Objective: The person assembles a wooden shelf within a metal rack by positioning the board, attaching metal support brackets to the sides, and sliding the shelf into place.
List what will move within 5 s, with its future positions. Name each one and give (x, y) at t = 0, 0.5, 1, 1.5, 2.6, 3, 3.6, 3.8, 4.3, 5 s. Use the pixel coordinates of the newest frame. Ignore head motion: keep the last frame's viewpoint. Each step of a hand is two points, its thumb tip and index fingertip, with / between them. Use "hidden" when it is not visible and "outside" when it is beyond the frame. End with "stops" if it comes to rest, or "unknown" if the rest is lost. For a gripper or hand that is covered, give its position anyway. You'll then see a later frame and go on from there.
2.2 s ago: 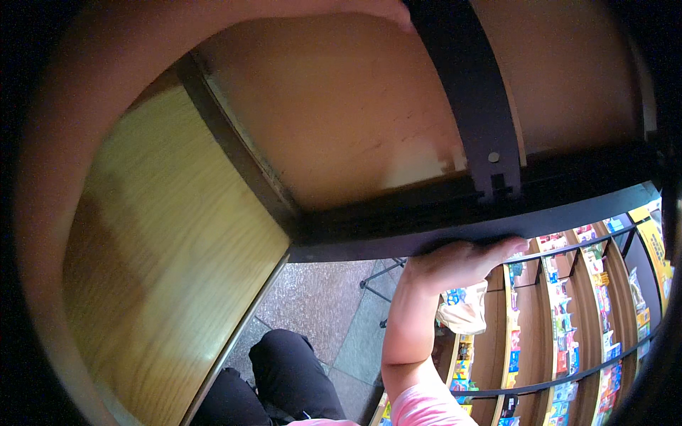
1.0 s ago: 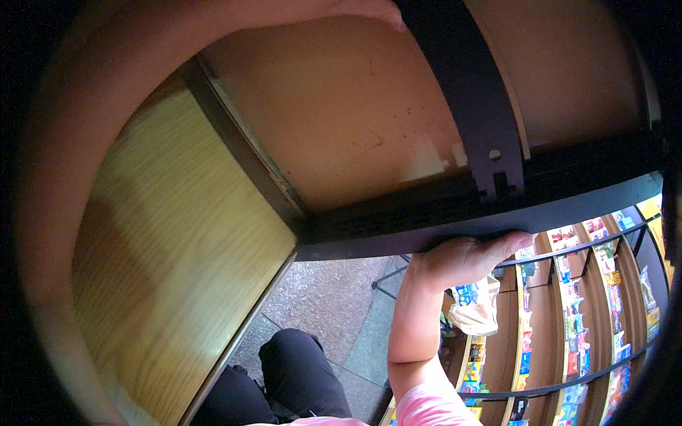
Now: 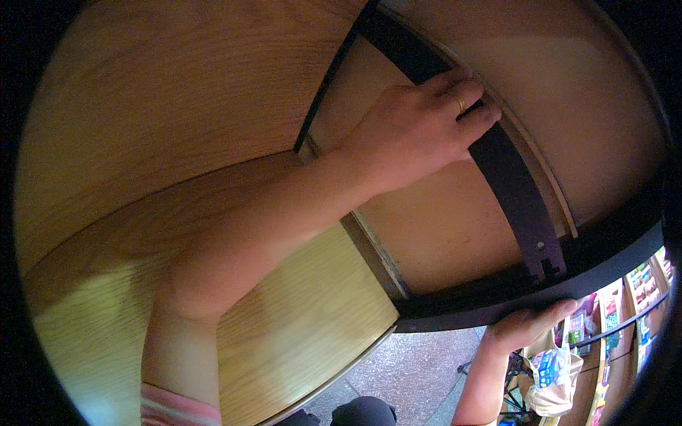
black metal shelf bracket: (471, 126) (496, 137) (496, 135) (503, 146) (503, 147) (477, 132) (464, 151) (466, 153) (486, 165) (508, 164)
left hand: (462, 157)/(497, 115) (462, 143)/(495, 98) (463, 139)/(493, 95) (465, 147)/(499, 103) (468, 151)/(502, 104) (467, 150)/(503, 114) (522, 140)/(497, 125) (521, 141)/(494, 135) (547, 159)/(517, 149) unknown
right hand: (576, 309)/(580, 283) (568, 302)/(579, 276) (573, 307)/(581, 276) (574, 307)/(585, 282) (570, 302)/(583, 277) (567, 305)/(579, 273) (560, 291)/(577, 263) (557, 290)/(577, 261) (549, 276)/(577, 256) (528, 229)/(559, 225)

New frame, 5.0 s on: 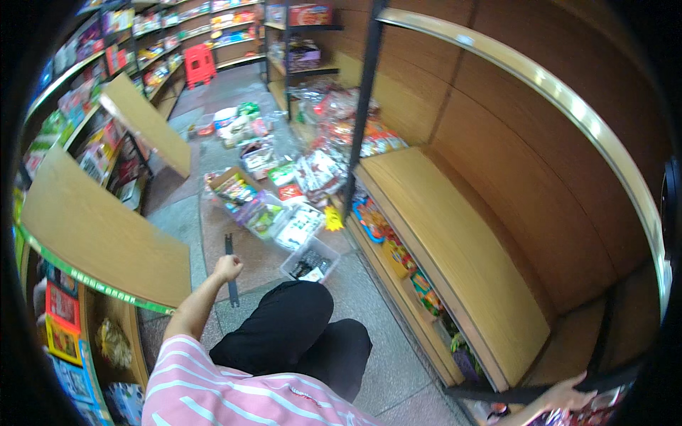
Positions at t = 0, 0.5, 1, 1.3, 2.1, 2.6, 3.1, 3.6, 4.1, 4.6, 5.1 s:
black metal shelf bracket: (231, 272) (231, 272) (230, 276) (227, 270) (227, 266) (203, 251) (361, 206) (388, 210) (423, 163) (413, 147) (416, 137)
left hand: (240, 266)/(239, 265) (200, 306)/(199, 305) (231, 305)/(228, 307) (238, 292)/(232, 298) (253, 284)/(249, 285) (191, 283)/(186, 278) (323, 236)/(326, 230) (376, 220)/(380, 215) (373, 126)/(365, 111) (362, 125)/(367, 131) (359, 117)/(370, 126)
right hand: (589, 370)/(596, 388) (560, 324)/(583, 344) (366, 313)/(374, 299) (362, 328)/(373, 320) (351, 326)/(363, 318) (341, 317)/(350, 308) (344, 227)/(354, 213) (409, 205)/(415, 195) (425, 136)/(427, 133) (412, 121)/(419, 123) (417, 108)/(416, 111)

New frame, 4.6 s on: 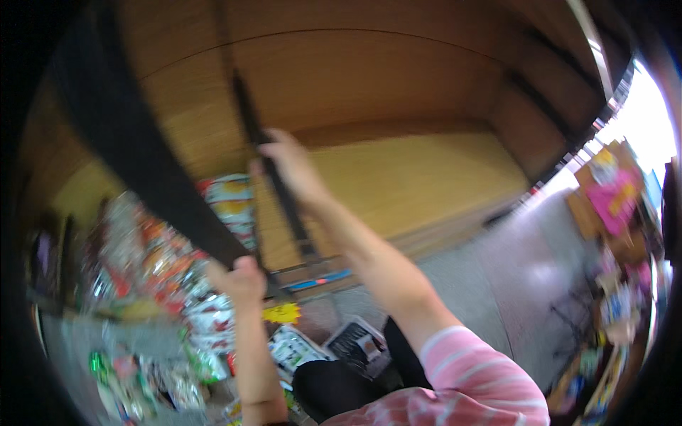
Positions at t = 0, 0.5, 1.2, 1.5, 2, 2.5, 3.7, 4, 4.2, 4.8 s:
black metal shelf bracket: (271, 168) (256, 155) (237, 130) (202, 127) (196, 132) (220, 138) (214, 145) (213, 143) (201, 146) (212, 158)
left hand: (247, 256)/(239, 243) (232, 258)/(239, 233) (240, 255)/(239, 241) (207, 261)/(214, 251) (195, 264)/(206, 245) (225, 257)/(231, 238) (188, 185)/(177, 181) (186, 190)/(176, 175) (186, 187)/(175, 168) (155, 215)/(160, 184)
right hand: (270, 146)/(262, 134) (248, 119)/(242, 124) (238, 80)/(238, 96) (212, 84)/(221, 93) (207, 91)/(214, 101) (221, 89)/(224, 96) (225, 95)/(232, 95) (227, 92)/(233, 92) (223, 87)/(231, 86) (213, 115)/(231, 102)

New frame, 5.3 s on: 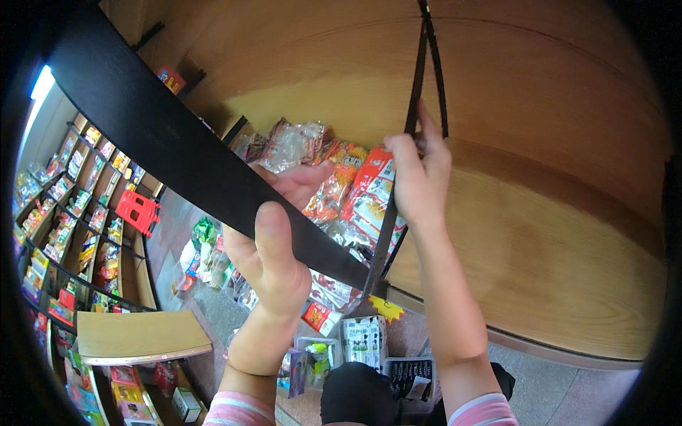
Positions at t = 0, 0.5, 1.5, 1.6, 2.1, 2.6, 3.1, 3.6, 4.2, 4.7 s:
black metal shelf bracket: (403, 165) (378, 169) (385, 150) (385, 156) (386, 133) (348, 123) (352, 131) (338, 135) (357, 101) (362, 123)
left hand: (256, 212)/(278, 168) (225, 221)/(272, 168) (265, 224)/(265, 180) (272, 225)/(271, 176) (270, 231)/(279, 172) (203, 253)/(263, 163) (206, 245)/(239, 164) (195, 264)/(240, 174) (214, 245)/(236, 186) (249, 234)/(258, 180)
right hand: (397, 138)/(419, 112) (388, 106)/(414, 84) (385, 103)/(409, 94) (391, 100)/(415, 94) (398, 64)/(405, 63) (385, 59)/(390, 58) (386, 70)/(388, 63) (369, 73)/(404, 70) (342, 91)/(386, 78) (370, 71)/(409, 64)

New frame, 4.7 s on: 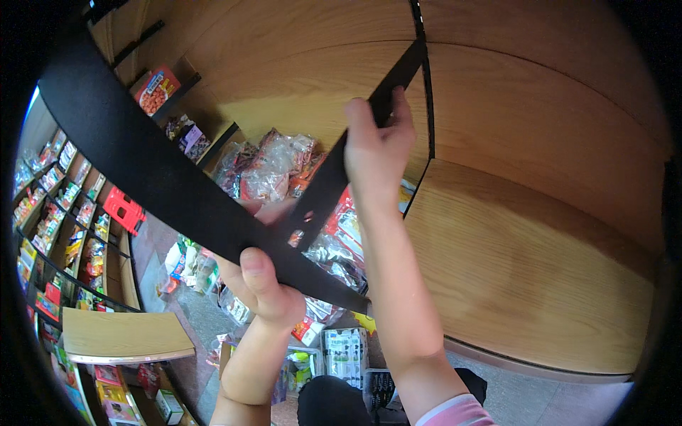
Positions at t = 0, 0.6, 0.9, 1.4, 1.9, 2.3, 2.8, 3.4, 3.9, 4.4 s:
black metal shelf bracket: (350, 149) (357, 149) (355, 151) (378, 148) (380, 144) (374, 146) (365, 148) (397, 166) (392, 176) (342, 150)
left hand: (243, 258)/(250, 203) (261, 256)/(252, 198) (255, 261)/(255, 200) (268, 259)/(265, 199) (268, 256)/(265, 197) (317, 244)/(267, 195) (250, 259)/(259, 192) (217, 243)/(248, 192) (229, 247)/(263, 200) (211, 230)/(238, 193)
right hand: (360, 101)/(399, 91) (358, 102)/(381, 90) (360, 102)/(396, 90) (370, 98)/(407, 81) (375, 98)/(398, 80) (382, 88)/(404, 72) (345, 143)/(349, 139) (382, 144)/(392, 148) (378, 150)/(387, 151) (353, 130)/(369, 125)

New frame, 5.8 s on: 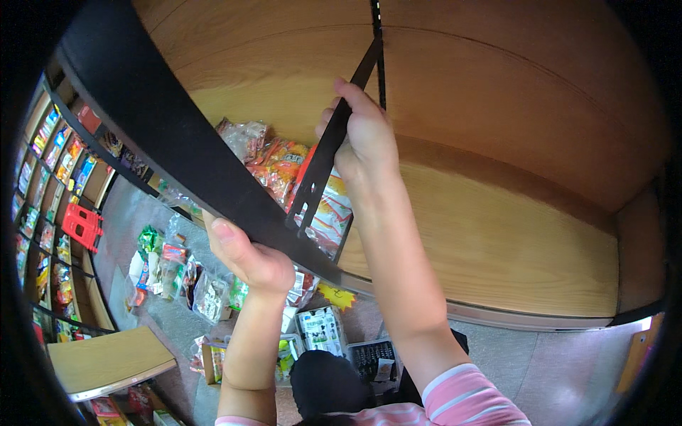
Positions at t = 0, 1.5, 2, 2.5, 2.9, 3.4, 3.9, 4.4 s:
black metal shelf bracket: (332, 136) (352, 146) (331, 145) (300, 134) (307, 130) (303, 131) (308, 121) (307, 126)
left hand: (211, 228)/(233, 174) (201, 245)/(230, 183) (192, 245)/(229, 186) (185, 265)/(208, 180) (193, 269)/(217, 181) (196, 259)/(197, 186) (183, 262)/(183, 196) (218, 220)/(221, 179)
right hand: (341, 83)/(341, 92) (354, 84)/(360, 94) (342, 88)/(343, 93) (332, 75)/(337, 75) (343, 69)/(344, 73) (346, 72)/(344, 77) (312, 88)/(339, 89) (313, 87)/(330, 88)

